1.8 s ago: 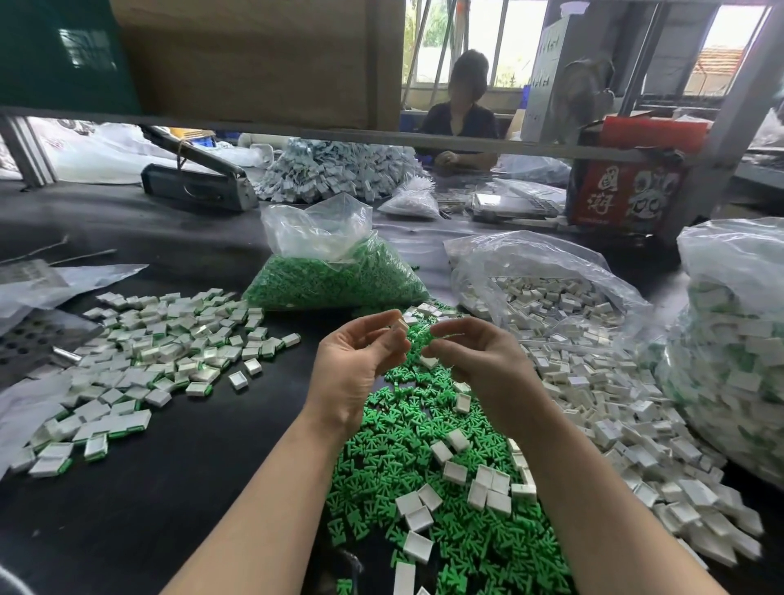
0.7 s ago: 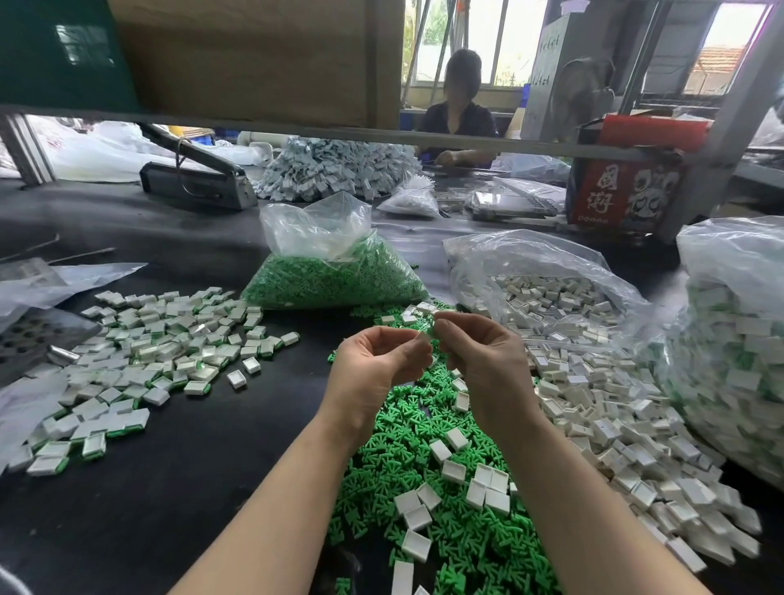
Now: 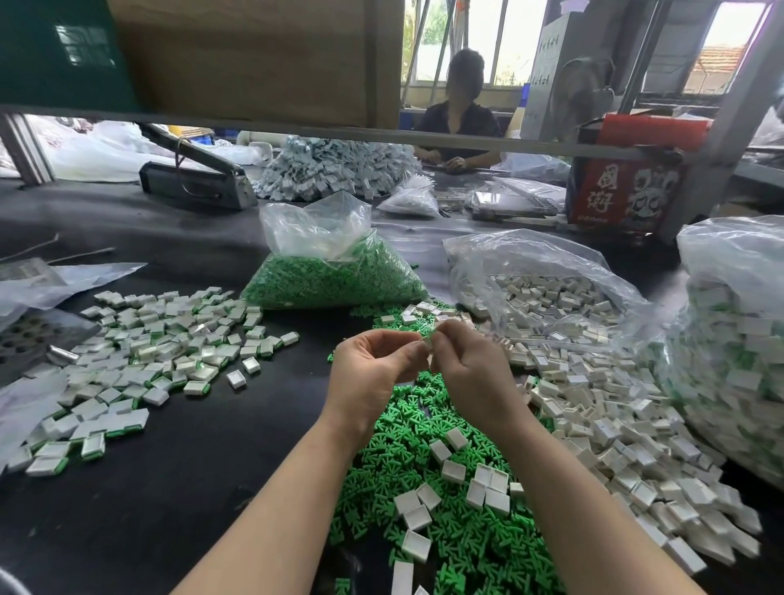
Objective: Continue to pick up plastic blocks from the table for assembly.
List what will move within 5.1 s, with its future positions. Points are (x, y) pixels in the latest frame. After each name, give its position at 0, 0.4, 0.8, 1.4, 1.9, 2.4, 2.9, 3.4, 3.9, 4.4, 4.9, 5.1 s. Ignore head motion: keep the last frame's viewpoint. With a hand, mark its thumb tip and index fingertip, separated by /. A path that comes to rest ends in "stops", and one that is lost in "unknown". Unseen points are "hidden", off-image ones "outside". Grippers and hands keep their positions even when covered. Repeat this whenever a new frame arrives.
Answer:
small plastic piece: (430, 345) (428, 347) (431, 350) (429, 353) (428, 357) (427, 358) stops
left hand: (431, 346)/(424, 341) (421, 347)/(426, 378) (425, 348)/(433, 376) (422, 351)/(422, 376) (428, 357)/(421, 384) (428, 367)/(429, 389) (431, 369)/(430, 390) (421, 360)/(425, 385) (421, 363)/(413, 389) (422, 367)/(416, 395) (425, 370)/(436, 390) (427, 369)/(439, 387)
right hand: (431, 334)/(430, 348) (435, 331)/(435, 360) (437, 339)/(447, 368) (431, 341)/(439, 367) (431, 348)/(439, 380) (423, 356)/(427, 393) (428, 357)/(427, 391) (428, 350)/(432, 382) (426, 353)/(437, 389) (425, 352)/(429, 392) (419, 356)/(424, 396) (422, 356)/(429, 399)

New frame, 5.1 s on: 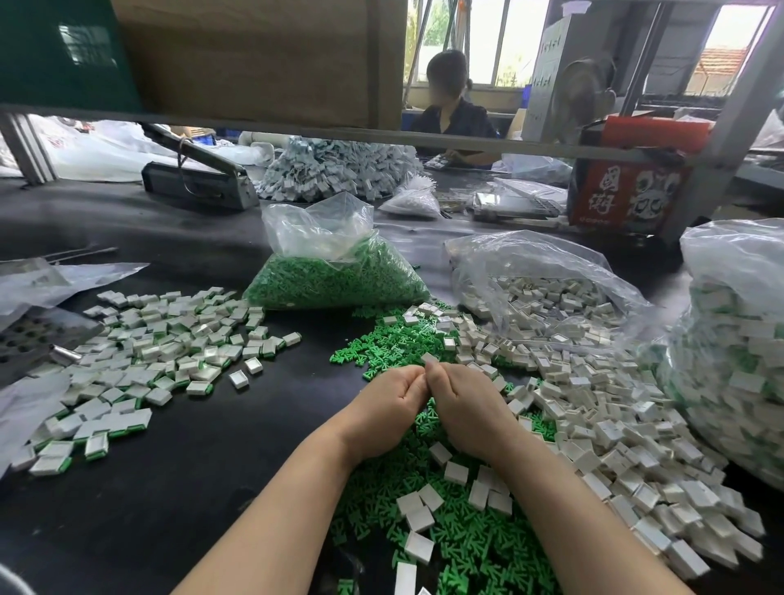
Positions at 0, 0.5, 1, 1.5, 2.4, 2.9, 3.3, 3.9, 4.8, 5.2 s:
left hand: (431, 371)/(442, 389) (433, 367)/(443, 389) (429, 354)/(422, 385) (423, 367)/(409, 389) (424, 365)/(417, 394) (429, 368)/(432, 390) (435, 367)/(443, 389) (436, 372)/(443, 386) (426, 349)/(422, 384) (417, 351)/(416, 381)
right hand: (425, 358)/(432, 401) (429, 359)/(431, 394) (439, 348)/(446, 383) (430, 361)/(452, 389) (423, 357)/(429, 389) (429, 360)/(438, 390) (423, 355)/(426, 396) (435, 359)/(441, 402) (463, 335)/(452, 364) (429, 353)/(430, 356)

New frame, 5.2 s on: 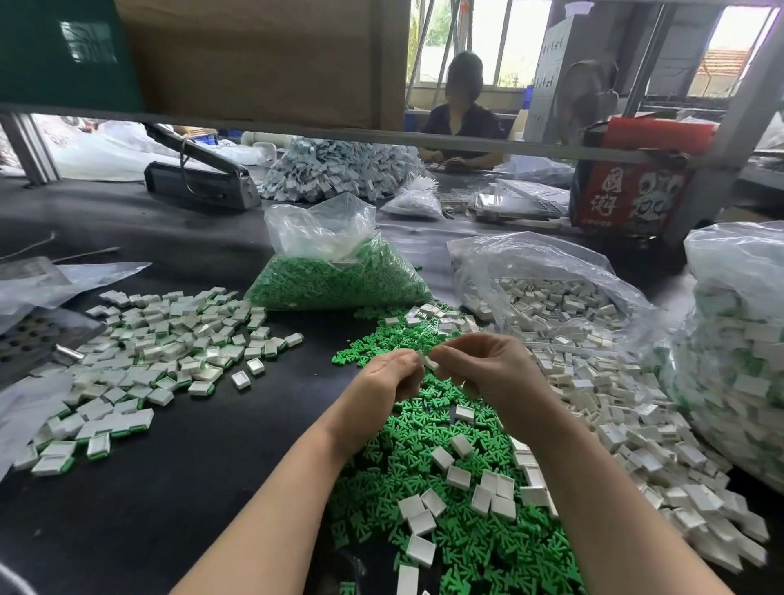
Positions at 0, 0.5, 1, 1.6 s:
small plastic piece: (425, 358) (430, 376) (430, 364) (438, 381)
left hand: (419, 353)/(418, 382) (428, 374)/(415, 397) (424, 365)/(409, 391) (442, 380)/(433, 420)
right hand: (431, 355)/(432, 358) (430, 397)/(439, 407) (433, 362)/(443, 380) (436, 377)/(437, 386)

